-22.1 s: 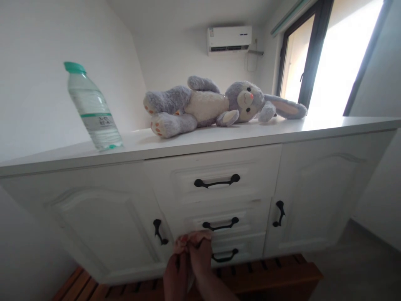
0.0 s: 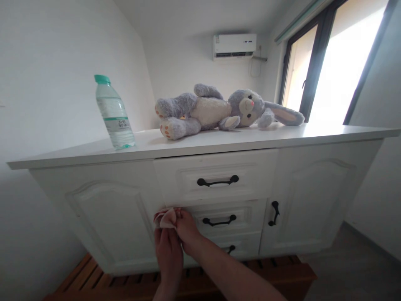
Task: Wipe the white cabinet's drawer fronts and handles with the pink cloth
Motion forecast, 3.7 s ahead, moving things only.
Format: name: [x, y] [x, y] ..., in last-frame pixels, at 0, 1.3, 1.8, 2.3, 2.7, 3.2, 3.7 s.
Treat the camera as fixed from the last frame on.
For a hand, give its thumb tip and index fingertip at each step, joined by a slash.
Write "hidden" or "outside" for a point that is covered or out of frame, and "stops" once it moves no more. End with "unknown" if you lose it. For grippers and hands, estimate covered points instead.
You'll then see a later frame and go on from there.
pink patterned cloth: [167, 218] [237, 241] [173, 242] [188, 227] [234, 219] [238, 235] [187, 235]
left hand: [170, 226]/[171, 217] [242, 251]/[242, 235] [180, 248]/[179, 233] [191, 235]/[191, 223] [241, 229]/[242, 212] [242, 241]/[247, 228] [190, 243]/[196, 240]
right hand: [169, 217]/[163, 217] [238, 238]/[233, 235] [178, 236]/[172, 237] [189, 217]/[184, 220] [242, 207]/[234, 208] [238, 230]/[236, 227] [190, 225]/[185, 224]

